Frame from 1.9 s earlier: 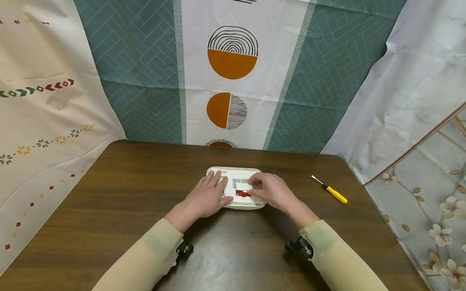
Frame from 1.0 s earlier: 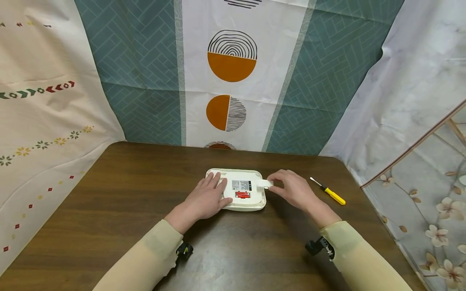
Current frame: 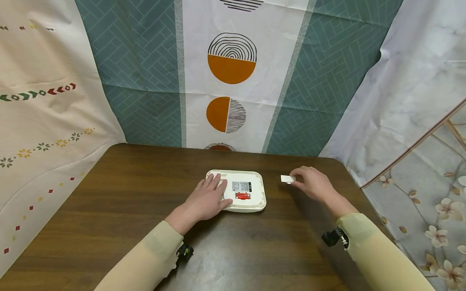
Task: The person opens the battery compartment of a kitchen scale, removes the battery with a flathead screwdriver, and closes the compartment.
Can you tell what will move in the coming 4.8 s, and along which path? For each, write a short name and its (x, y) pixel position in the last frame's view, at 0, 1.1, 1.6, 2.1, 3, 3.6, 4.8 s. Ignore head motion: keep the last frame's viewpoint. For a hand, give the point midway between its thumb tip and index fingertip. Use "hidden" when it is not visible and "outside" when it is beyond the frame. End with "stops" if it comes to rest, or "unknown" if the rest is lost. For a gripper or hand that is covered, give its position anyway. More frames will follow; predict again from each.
right hand: (290, 182) (298, 184) (297, 183) (297, 182) (316, 181) (329, 190) (335, 199)

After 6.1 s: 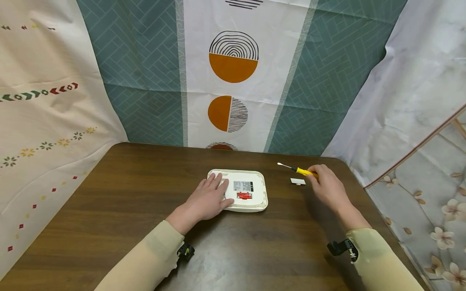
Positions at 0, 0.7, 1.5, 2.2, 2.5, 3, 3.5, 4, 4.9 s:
yellow-handled flathead screwdriver: (300, 171) (277, 172) (272, 179) (271, 187) stops
right hand: (307, 175) (285, 173) (277, 180) (276, 186) stops

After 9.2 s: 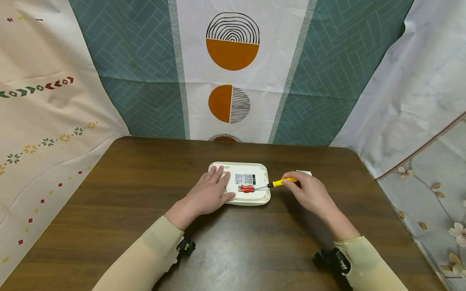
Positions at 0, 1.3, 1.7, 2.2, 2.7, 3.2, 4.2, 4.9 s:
yellow-handled flathead screwdriver: (276, 184) (281, 193) (282, 193) (290, 187) (303, 185) (315, 186) (329, 185) (333, 188)
right hand: (280, 182) (288, 196) (290, 197) (297, 194) (308, 193) (319, 192) (335, 192) (339, 195)

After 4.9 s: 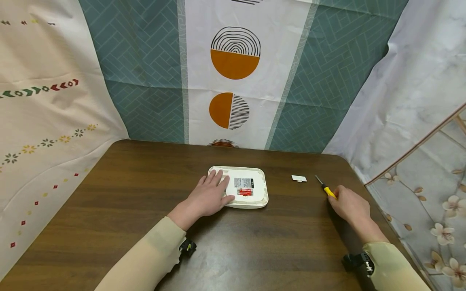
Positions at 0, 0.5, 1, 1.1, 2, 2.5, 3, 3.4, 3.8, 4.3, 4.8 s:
right hand: (332, 198) (332, 199) (331, 193) (329, 189) (295, 180) (275, 183) (260, 187) (253, 190) stops

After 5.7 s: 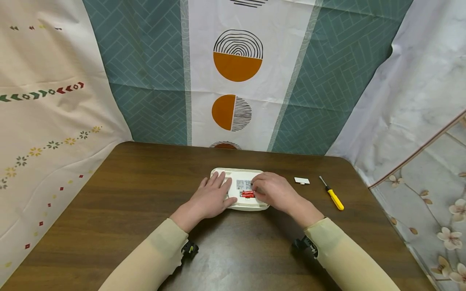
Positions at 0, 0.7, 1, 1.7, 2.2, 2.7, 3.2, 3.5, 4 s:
red battery: (249, 192) (253, 191) (256, 190) (264, 189) (275, 189) (288, 188) (299, 190) (306, 191) (312, 194)
right hand: (253, 193) (256, 194) (259, 193) (269, 193) (279, 194) (292, 195) (304, 198) (310, 198) (317, 202)

